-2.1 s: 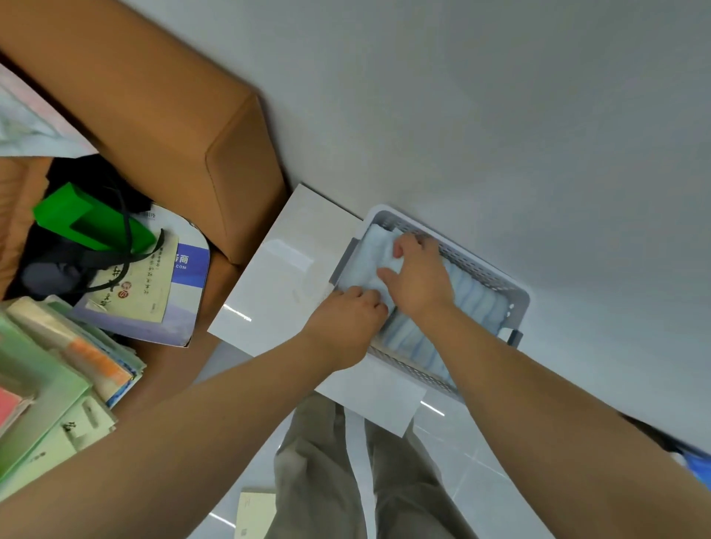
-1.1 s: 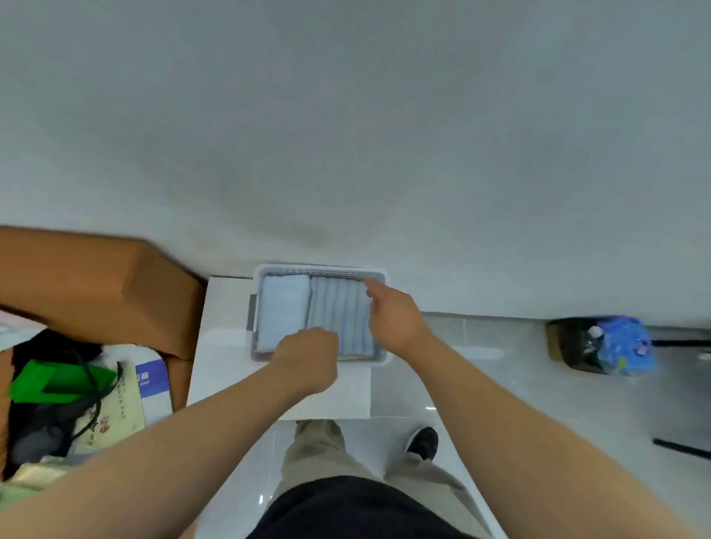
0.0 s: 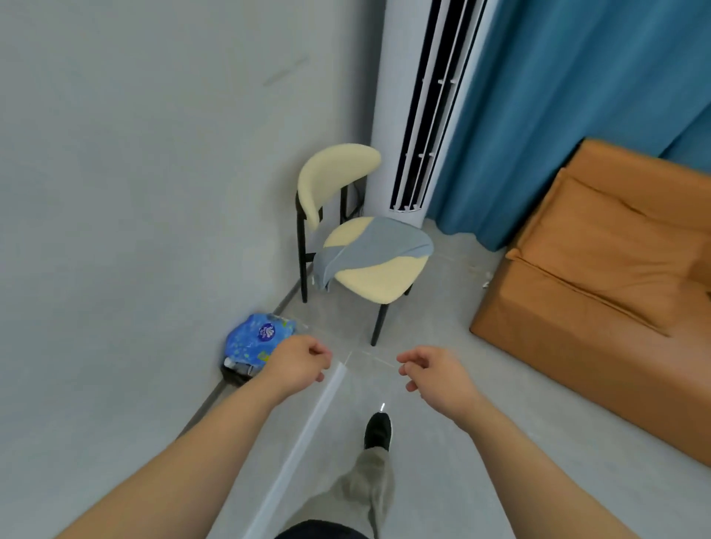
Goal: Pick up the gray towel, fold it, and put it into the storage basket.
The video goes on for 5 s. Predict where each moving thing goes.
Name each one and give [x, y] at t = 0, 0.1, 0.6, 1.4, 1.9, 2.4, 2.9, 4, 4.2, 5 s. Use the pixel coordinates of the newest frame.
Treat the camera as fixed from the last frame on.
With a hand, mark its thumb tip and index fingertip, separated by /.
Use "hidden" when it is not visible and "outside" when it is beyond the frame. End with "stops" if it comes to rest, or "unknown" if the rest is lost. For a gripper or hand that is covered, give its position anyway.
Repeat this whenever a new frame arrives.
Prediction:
gray towel: [374, 244] [374, 244] [374, 244] [383, 245] [392, 214] [462, 156] [500, 146] [414, 219] [431, 205] [461, 213]
left hand: [326, 359]/[329, 362] [349, 319]/[352, 320] [384, 209]/[385, 214] [394, 215]/[395, 216] [408, 212]/[392, 214] [461, 162]/[456, 168] [505, 131]/[505, 149] [436, 202]/[422, 189] [452, 191]/[447, 171] [473, 171]/[466, 161]
right hand: [410, 363]/[397, 359] [427, 312]/[418, 311] [442, 199]/[437, 201] [384, 214]/[390, 220] [393, 193]/[393, 197] [467, 102]/[474, 105] [489, 29]/[481, 43] [410, 153]/[400, 158] [436, 158]/[429, 164] [474, 165]/[471, 163]

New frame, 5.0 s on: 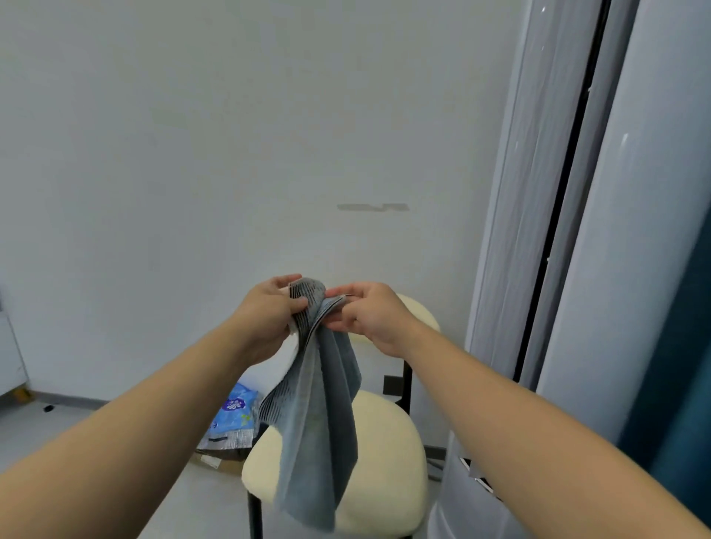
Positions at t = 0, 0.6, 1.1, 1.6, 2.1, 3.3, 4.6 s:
gray towel: [314, 406] [294, 418] [281, 422] [248, 385] [288, 385] [294, 427] [309, 390]
left hand: [304, 304]/[305, 282] [307, 305]/[314, 311] [271, 279]/[278, 289] [176, 268]/[183, 277] [195, 288]/[203, 304] [285, 347]/[272, 321] [238, 329]/[244, 307]
right hand: [344, 318]/[328, 302] [298, 308]/[315, 316] [287, 359]/[294, 369] [325, 361]/[337, 363] [354, 316]/[361, 305] [288, 290]/[279, 293] [411, 297]/[401, 294]

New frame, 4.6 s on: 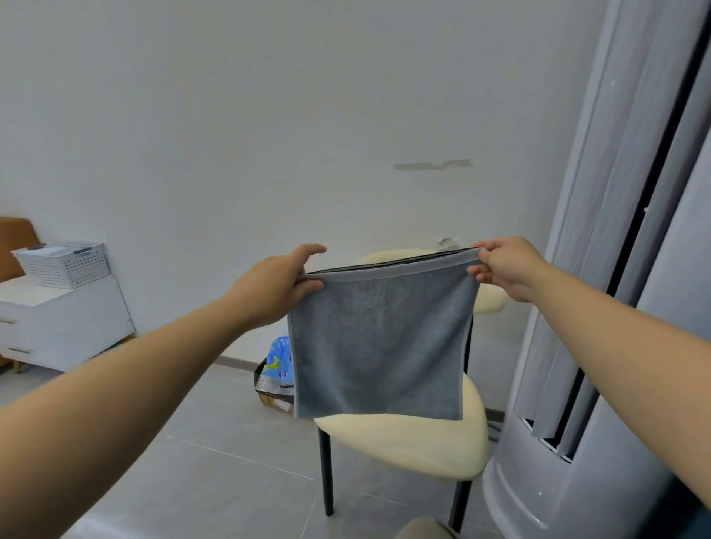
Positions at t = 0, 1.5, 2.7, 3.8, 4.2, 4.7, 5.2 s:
gray towel: [381, 339] [412, 420] [388, 409] [345, 374] [343, 367] [341, 385] [399, 413]
left hand: [318, 280]/[321, 260] [357, 460]/[359, 460] [367, 454]/[372, 441] [318, 294]/[338, 288] [313, 288]/[336, 282] [269, 320]/[287, 314] [303, 377]/[317, 375]
right hand: [482, 253]/[471, 250] [487, 463]/[485, 456] [384, 453]/[388, 433] [379, 422]/[388, 417] [369, 439]/[373, 429] [418, 401]/[427, 404] [478, 392]/[482, 394]

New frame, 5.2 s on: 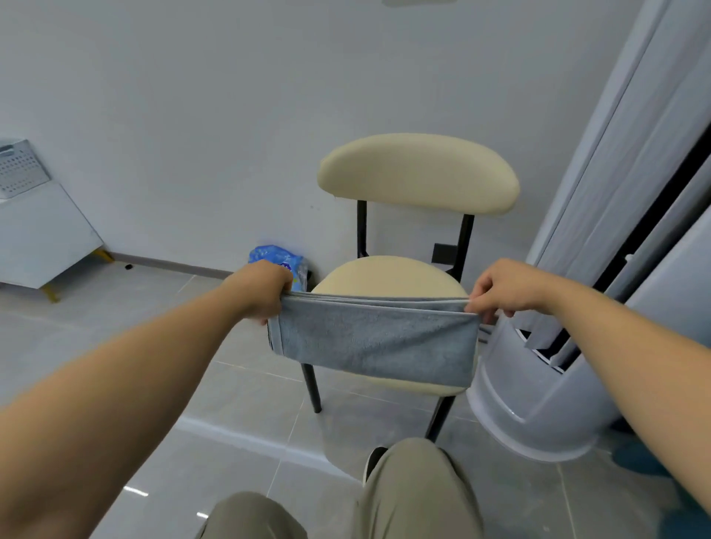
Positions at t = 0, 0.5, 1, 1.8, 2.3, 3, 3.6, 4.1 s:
gray towel: [375, 339] [399, 296] [396, 323] [395, 330] [399, 336] [401, 327] [395, 336] [314, 231]
left hand: [258, 301]/[277, 297] [314, 304]/[321, 303] [330, 357]/[324, 341] [372, 312]/[357, 295] [396, 320]/[385, 300] [361, 313]/[364, 310] [374, 331]/[360, 326] [281, 241]/[293, 249]
right hand: [472, 314]/[478, 316] [475, 317]/[480, 324] [466, 337]/[466, 342] [456, 319]/[482, 324] [455, 339]/[459, 350] [406, 310]/[401, 315] [420, 323]/[443, 330] [317, 206]/[335, 213]

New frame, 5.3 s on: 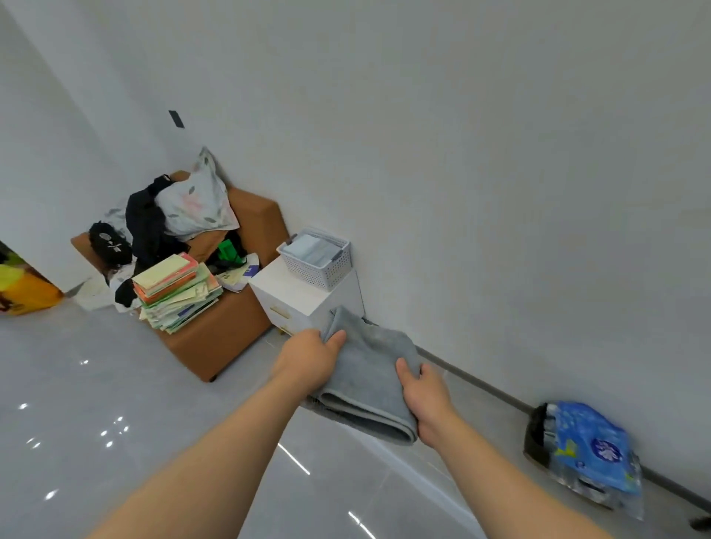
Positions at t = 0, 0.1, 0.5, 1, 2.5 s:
gray towel: [367, 376] [334, 343] [283, 262] [292, 232] [318, 250]
left hand: [342, 328]/[327, 352] [307, 306]/[299, 331] [263, 238]/[258, 246] [275, 218]/[282, 210] [305, 252]/[320, 237]
right hand: [397, 358]/[394, 367] [364, 323]/[365, 331] [306, 249]/[310, 260] [310, 224]/[316, 235] [325, 258]/[336, 243]

